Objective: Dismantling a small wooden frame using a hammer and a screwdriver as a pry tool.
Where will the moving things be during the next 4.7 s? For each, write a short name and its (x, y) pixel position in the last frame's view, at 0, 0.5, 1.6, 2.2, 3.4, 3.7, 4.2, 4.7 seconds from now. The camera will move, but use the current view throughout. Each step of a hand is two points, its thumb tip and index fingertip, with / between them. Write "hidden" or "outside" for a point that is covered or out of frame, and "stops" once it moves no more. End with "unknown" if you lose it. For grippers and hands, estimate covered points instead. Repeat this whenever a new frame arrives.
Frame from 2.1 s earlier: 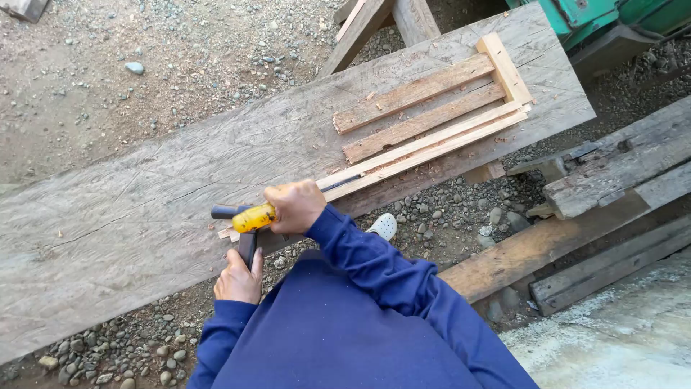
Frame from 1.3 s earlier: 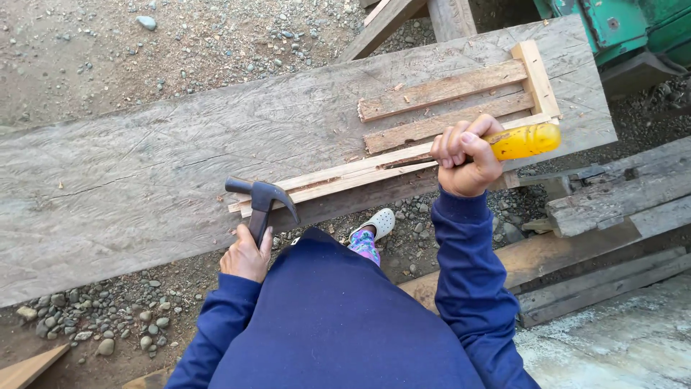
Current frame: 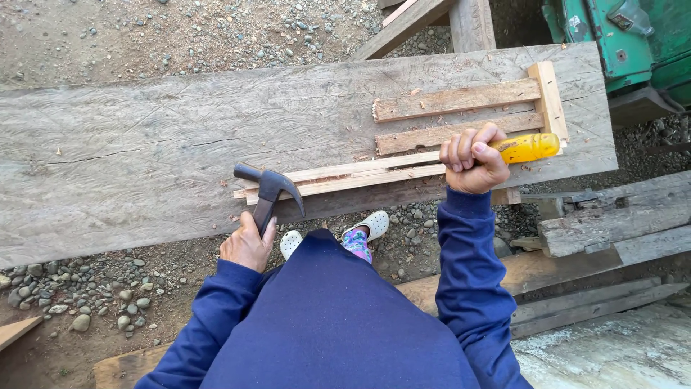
claw hammer: (266, 200) (283, 165) (475, 136) (509, 117) (444, 133) (531, 86) (288, 164) (275, 197)
yellow-handled screwdriver: (491, 153) (455, 135) (439, 143) (455, 138) (426, 138) (426, 138) (426, 138) (344, 155)
left hand: (273, 220)/(251, 229) (285, 194)/(266, 190) (443, 178)/(389, 146) (478, 174)/(406, 138) (427, 168)/(383, 130) (484, 174)/(411, 129) (294, 191)/(267, 195) (281, 218)/(254, 225)
right hand: (479, 144)/(482, 153) (429, 126)/(442, 134) (428, 126)/(422, 110) (409, 136)/(412, 107) (406, 133)/(410, 118) (422, 127)/(415, 106) (397, 137)/(410, 141) (321, 156)/(336, 144)

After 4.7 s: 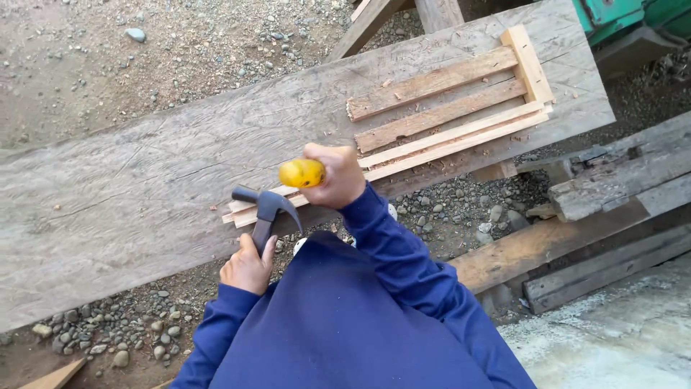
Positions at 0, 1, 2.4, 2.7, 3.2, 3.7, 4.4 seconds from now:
claw hammer: (266, 219) (268, 225) (291, 159) (392, 161) (393, 170) (383, 183) (380, 170)
yellow-handled screwdriver: (316, 173) (446, 151) (407, 149) (404, 156) hidden hidden (399, 159)
left hand: (274, 239)/(250, 250) (276, 244)/(252, 252) (281, 201)/(251, 196) (378, 192)/(335, 169) (384, 206)/(329, 175) (377, 216)/(328, 186) (367, 220)/(313, 195)
right hand: (294, 178)/(307, 164) (429, 141)/(438, 148) (377, 150)/(390, 151) (380, 156)/(387, 130) (380, 159)/(387, 128) (377, 177)/(368, 148) (365, 156)/(372, 147)

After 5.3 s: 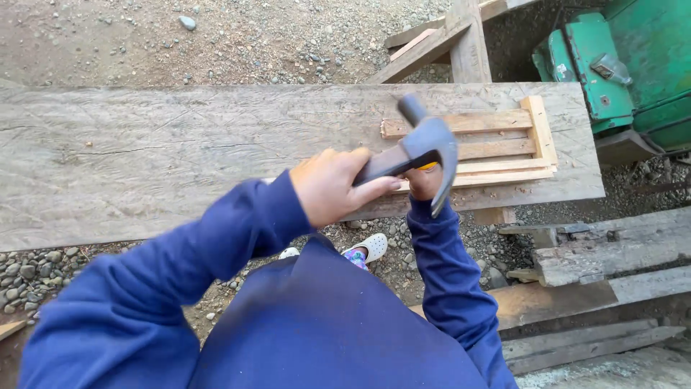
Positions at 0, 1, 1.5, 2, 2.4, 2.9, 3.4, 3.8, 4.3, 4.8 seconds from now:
claw hammer: (405, 155) (280, 199) stops
yellow-handled screwdriver: (426, 166) (321, 176) (481, 161) (461, 152) (434, 155) (421, 134) (451, 156) (456, 164) (444, 153) (426, 127)
left hand: (391, 192)/(358, 176) (285, 217)/(261, 222) (288, 218)/(265, 224) stops
right hand: (398, 163)/(407, 142) (304, 179)/(318, 170) (463, 147)/(474, 155) (441, 144)/(451, 150) (409, 151)/(423, 156) (398, 128)/(410, 131) (432, 138)/(443, 147) (434, 154)/(446, 163) (419, 154)/(431, 157) (398, 121)/(411, 125)

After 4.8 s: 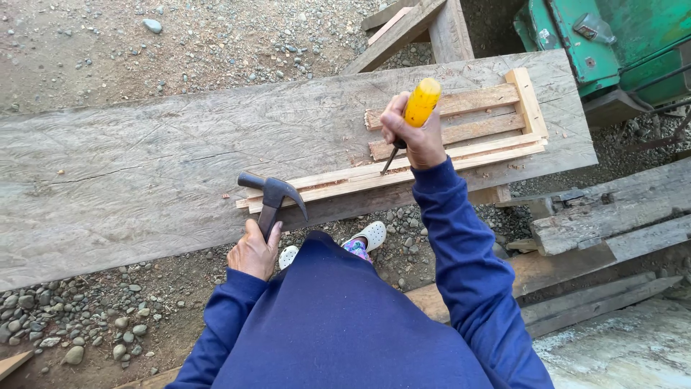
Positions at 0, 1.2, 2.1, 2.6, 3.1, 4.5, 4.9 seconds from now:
yellow-handled screwdriver: (411, 120) (442, 147) (428, 152) (429, 149) (429, 147) (432, 160) (437, 198)
right hand: (382, 117)/(395, 119) (438, 141)/(455, 123) (431, 156)/(434, 126) (432, 154)/(431, 125) (430, 156)/(426, 126) (444, 164)/(437, 147) (435, 187)/(435, 187)

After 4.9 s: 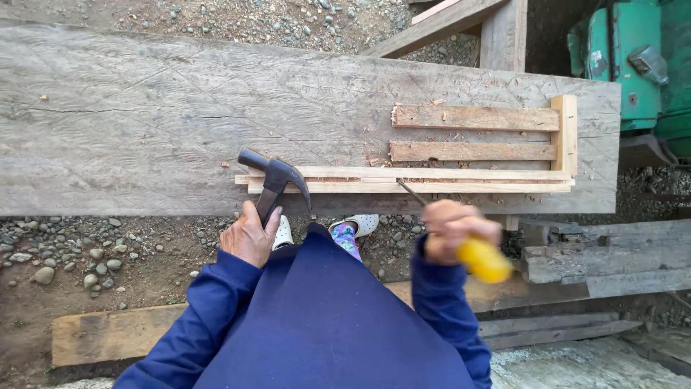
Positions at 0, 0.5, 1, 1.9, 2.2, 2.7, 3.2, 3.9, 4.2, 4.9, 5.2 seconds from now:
claw hammer: (271, 190) (269, 186) (266, 187) (264, 188) (265, 189) (263, 188) (262, 187) (256, 188) (256, 193) (264, 187) (259, 187)
yellow-handled screwdriver: (462, 240) (343, 227) (330, 160) (332, 195) (327, 208) (330, 217) (355, 230) (312, 197) (316, 181) (520, 186) (601, 196)
left hand: (279, 211)/(253, 218) (277, 208)/(252, 215) (273, 210)/(248, 216) (271, 212)/(247, 215) (274, 211)/(248, 216) (273, 210)/(247, 215) (271, 208)/(246, 215) (265, 216)/(240, 214) (269, 210)/(243, 216) stops
right hand: (463, 229)/(462, 225) (305, 221)/(331, 223) (304, 160)/(319, 147) (310, 188)/(319, 180) (291, 206)/(315, 203) (297, 217)/(323, 213) (323, 237)/(344, 229) (297, 207)/(298, 190) (299, 192)/(303, 171) (511, 159)/(516, 171) (617, 176)/(596, 178)

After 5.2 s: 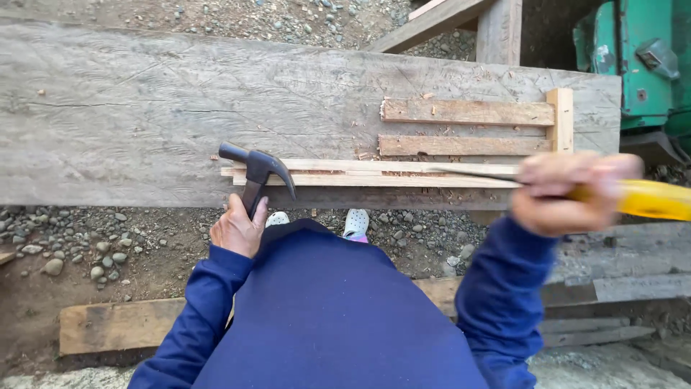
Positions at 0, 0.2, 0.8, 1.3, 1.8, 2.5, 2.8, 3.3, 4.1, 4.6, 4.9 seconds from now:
claw hammer: (255, 182) (249, 186) (235, 184) (233, 187) (232, 184) (232, 184) (281, 201) (430, 188) (459, 214) (465, 218) (440, 222)
yellow-handled screwdriver: (588, 192) (488, 177) (480, 180) (503, 167) (460, 160) (437, 175) (418, 171) (392, 171) hidden hidden hidden
left hand: (265, 202)/(240, 211) (258, 204)/(237, 213) (250, 209)/(228, 215) (249, 211)/(226, 216) (249, 209)/(226, 215) (251, 206)/(232, 213) (306, 223)/(292, 231) (436, 231)/(387, 231) (463, 258)/(408, 253) (470, 265)/(412, 249) (443, 264)/(392, 250)
right hand: (604, 171)/(584, 174) (477, 162)/(474, 168) (468, 181)/(470, 181) (486, 164)/(488, 162) (439, 157)/(447, 156) (409, 191)/(423, 182) (394, 191)/(407, 182) (370, 189)/(364, 170) (380, 186)/(383, 177) (400, 211)/(393, 196) (403, 212)/(393, 193)

